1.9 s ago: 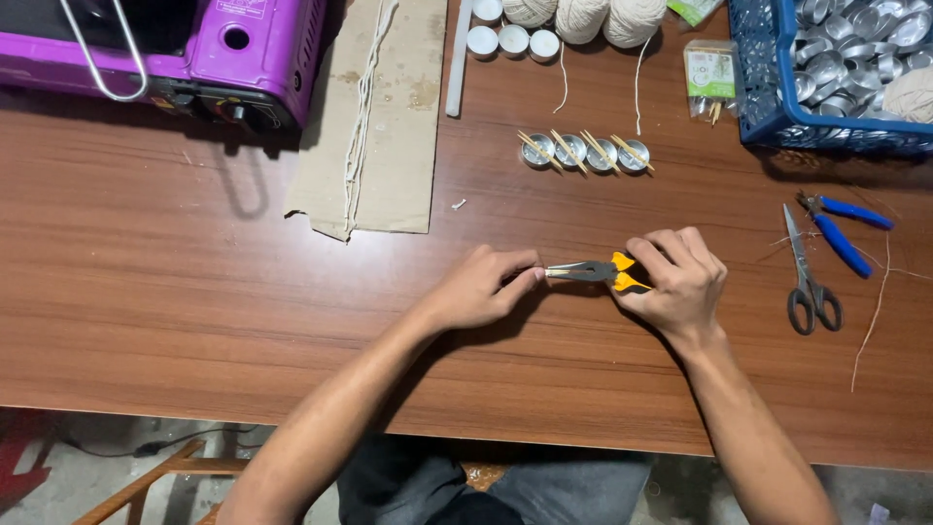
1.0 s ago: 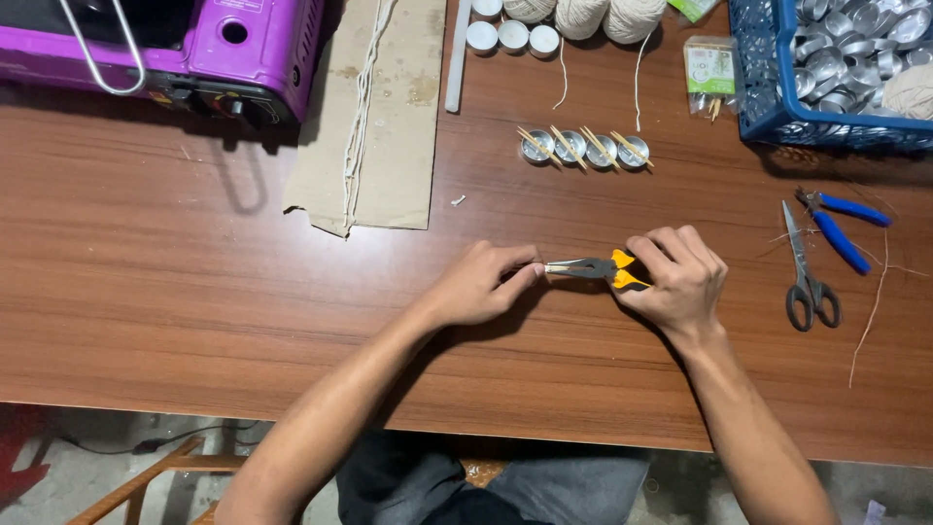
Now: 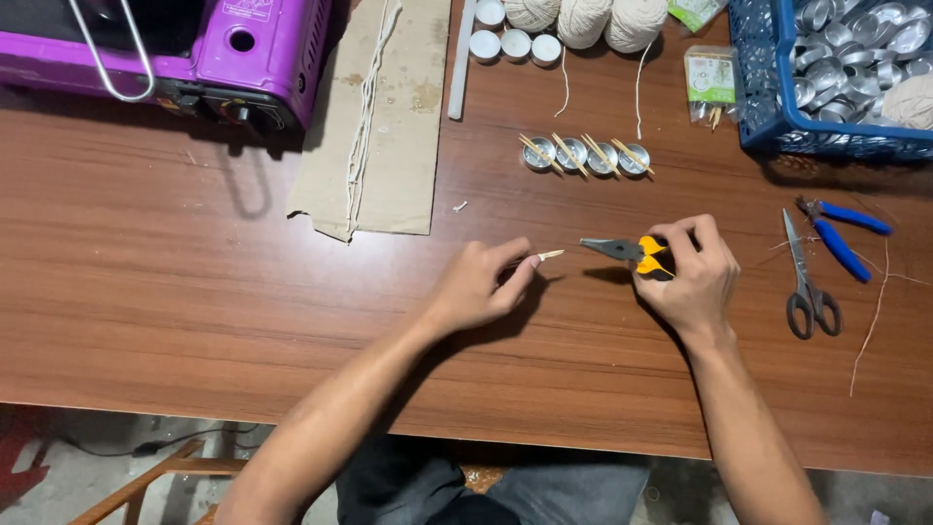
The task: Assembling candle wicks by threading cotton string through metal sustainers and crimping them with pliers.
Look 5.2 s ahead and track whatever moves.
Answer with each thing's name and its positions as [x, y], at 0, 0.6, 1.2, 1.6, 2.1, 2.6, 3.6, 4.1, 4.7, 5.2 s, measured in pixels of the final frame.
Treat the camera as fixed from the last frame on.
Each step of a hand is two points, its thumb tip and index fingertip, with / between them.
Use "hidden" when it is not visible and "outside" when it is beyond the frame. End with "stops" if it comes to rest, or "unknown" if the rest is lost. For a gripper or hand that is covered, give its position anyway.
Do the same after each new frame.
yellow and black needle-nose pliers: [646, 255] [599, 280] [596, 286] [591, 288] [584, 290] [593, 287] [576, 302] [573, 308] [645, 261] [620, 267]
pair of toothpicks with wick piece: [539, 258] [560, 280] [561, 283] [561, 282] [556, 285] [563, 283] [561, 286] [562, 284] [545, 259] [539, 252]
left hand: [534, 262]/[523, 277] [549, 292]/[548, 290] [549, 290]/[555, 285] [555, 285]/[547, 298] [552, 281]/[539, 301] [559, 280]/[541, 301] [563, 285]/[543, 303] [557, 282]/[541, 300] [544, 257]/[545, 282] [532, 248]/[535, 270]
right hand: [651, 255]/[651, 236] [569, 283]/[569, 277] [565, 286]/[571, 285] [564, 290]/[571, 284] [568, 292]/[568, 283] [566, 288]/[567, 285] [562, 298]/[567, 287] [564, 294]/[567, 285] [622, 254]/[645, 239] [604, 261]/[619, 243]

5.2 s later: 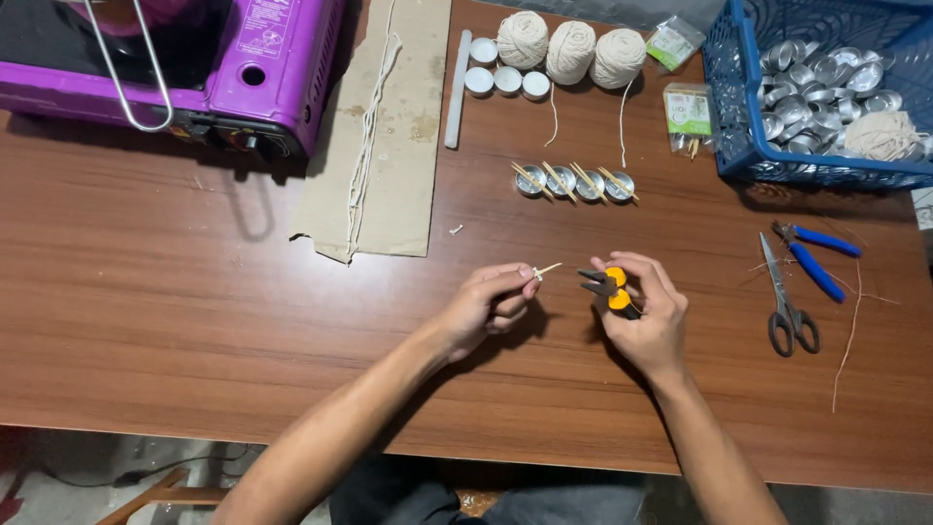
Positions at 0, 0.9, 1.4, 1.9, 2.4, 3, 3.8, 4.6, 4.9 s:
yellow and black needle-nose pliers: [614, 289] [615, 294] [619, 295] [622, 294] [623, 293] [626, 294] [629, 294] [639, 281] [612, 297]
pair of toothpicks with wick piece: [536, 274] [546, 304] [545, 301] [545, 298] [547, 296] [548, 295] [550, 295] [553, 295] [562, 306]
left hand: [530, 270]/[532, 292] [544, 303]/[537, 322] [545, 301]/[535, 320] [539, 296]/[534, 317] [542, 296]/[537, 317] [543, 296]/[540, 315] [546, 296]/[539, 320] [546, 296]/[539, 312] [555, 306]/[551, 320]
right hand: [599, 283]/[612, 266] [620, 288]/[615, 271] [633, 284]/[622, 274] [634, 282]/[630, 273] [629, 278]/[632, 272] [632, 277]/[634, 275] [664, 289]/[640, 274] [637, 285]/[632, 251] [601, 302]/[598, 270]

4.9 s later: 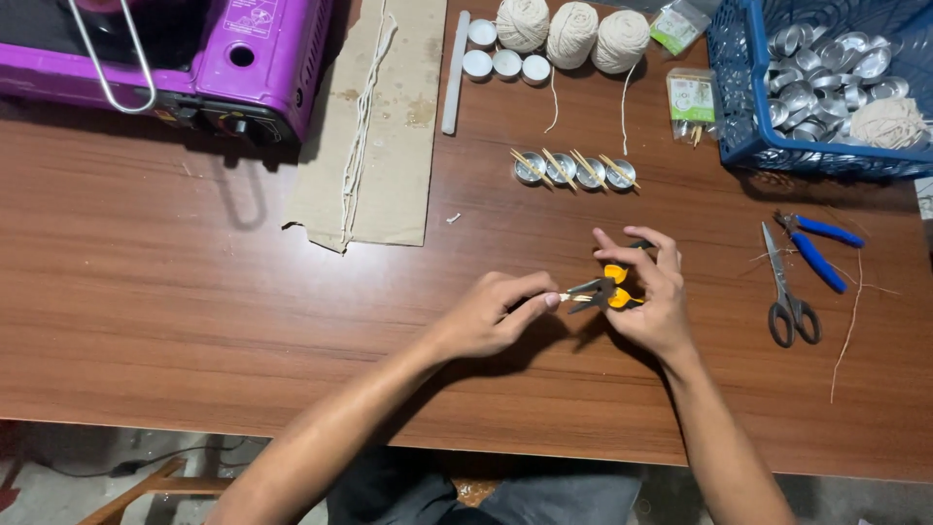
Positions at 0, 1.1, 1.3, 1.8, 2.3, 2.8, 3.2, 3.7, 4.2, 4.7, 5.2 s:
yellow and black needle-nose pliers: [612, 287] [601, 295] [602, 294] [634, 278] [592, 290] [584, 295] [585, 296] [591, 293] [588, 292] [589, 290] [592, 303]
pair of toothpicks with wick piece: [563, 298] [571, 305] [572, 304] [532, 265] [548, 282] [553, 286] [552, 284] [552, 283] [553, 280] [551, 277] [555, 286]
left hand: [555, 297]/[551, 311] [560, 303]/[556, 319] [559, 303]/[558, 319] [530, 275]/[531, 282] [539, 291]/[541, 293] [547, 297]/[541, 301] [548, 297]/[535, 306] [545, 296]/[534, 305] [545, 294]/[537, 300] [545, 290]/[536, 297] [549, 298]/[544, 302]
right hand: [601, 292]/[598, 260] [588, 296]/[589, 282] [588, 296]/[586, 277] [622, 294]/[621, 240] [592, 314]/[578, 251] [585, 319]/[573, 252] [585, 318]/[571, 257] [592, 316]/[576, 258] [589, 311]/[576, 260] [587, 307]/[578, 261] [585, 309]/[574, 286]

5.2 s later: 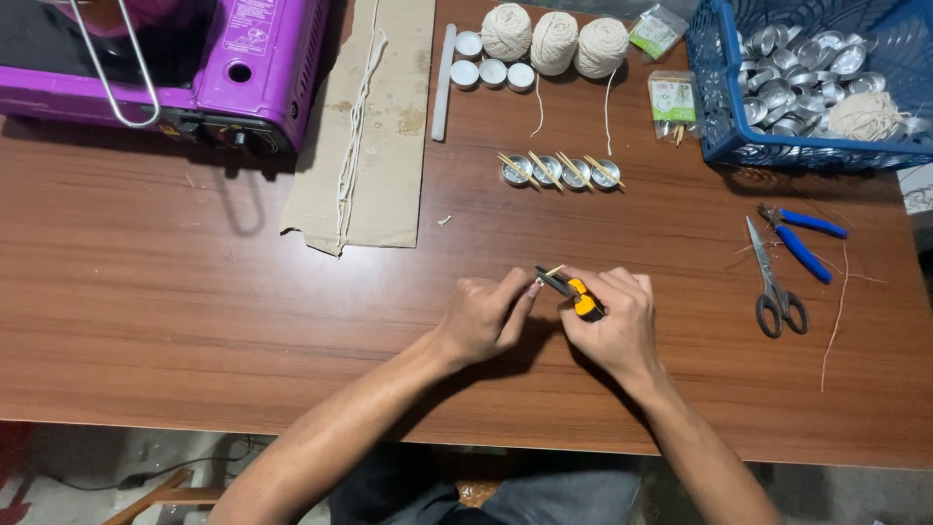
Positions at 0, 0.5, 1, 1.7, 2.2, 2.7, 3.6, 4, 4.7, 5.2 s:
yellow and black needle-nose pliers: [579, 298] [580, 303] [570, 287] [576, 336] [570, 338] [567, 339] [575, 342] [572, 319] [620, 294] [608, 302]
pair of toothpicks with wick piece: [539, 280] [542, 282] [523, 255] [534, 285] [536, 287] [539, 290] [539, 293] [530, 277] [555, 314] [563, 326]
left hand: [534, 292]/[530, 296] [537, 295]/[531, 299] [523, 257]/[538, 274] [534, 284]/[537, 310] [535, 288]/[534, 308] [536, 293]/[534, 311] [539, 296]/[537, 316] [527, 283]/[526, 294] [531, 311]/[533, 311] [540, 326]/[542, 320]
right hand: [572, 304]/[561, 281] [570, 315]/[576, 313] [548, 304]/[581, 312] [554, 364]/[568, 370] [561, 368]/[540, 363] [569, 372]/[541, 367] [552, 366]/[559, 369] [578, 359]/[540, 336] [585, 308]/[593, 315] [567, 325]/[581, 324]

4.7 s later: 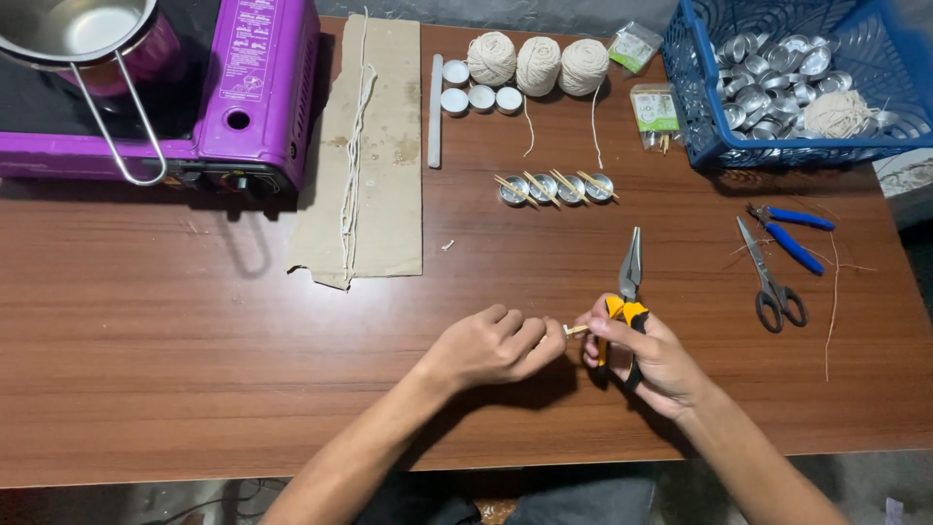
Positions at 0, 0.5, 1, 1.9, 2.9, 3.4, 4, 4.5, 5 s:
yellow and black needle-nose pliers: [625, 305] [615, 313] [619, 310] [613, 303] [619, 290] [592, 301] [611, 273] [611, 279] [604, 286]
pair of toothpicks with wick piece: [566, 331] [574, 341] [567, 335] [566, 330] [541, 305] [541, 310] [517, 288] [526, 294] [535, 300]
left hand: [542, 330]/[544, 329] [553, 344]/[553, 338] [550, 338]/[543, 340] [544, 337]/[552, 337] [538, 303]/[541, 321] [537, 314]/[540, 330] [514, 289]/[516, 305] [524, 294]/[519, 310] [533, 301]/[528, 317]
right hand: [593, 321]/[601, 328] [577, 340]/[591, 337] [573, 330]/[588, 329] [573, 327]/[585, 321] [579, 300]/[574, 281] [555, 319]/[554, 298] [612, 266]/[609, 245] [615, 276]/[610, 238] [607, 280]/[601, 255]

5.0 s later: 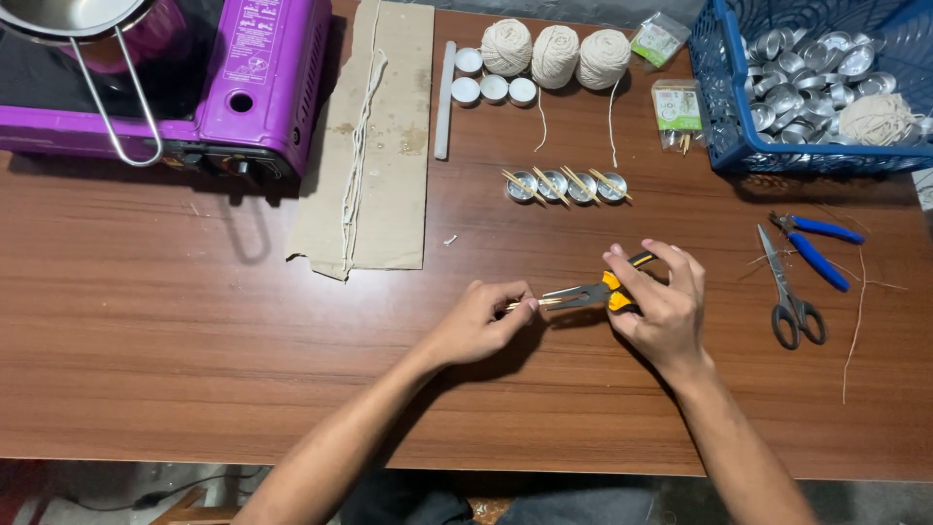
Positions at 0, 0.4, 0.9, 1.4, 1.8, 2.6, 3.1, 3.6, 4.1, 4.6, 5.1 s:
right hand: [614, 285]/[609, 259] [618, 286]/[610, 266] [619, 286]/[612, 265] [621, 286]/[614, 268] [619, 287]/[617, 272] [612, 299]/[619, 288] [616, 298]/[623, 292] [622, 296]/[622, 290] [624, 289]/[628, 272] [622, 289]/[632, 302] [622, 289]/[632, 303]

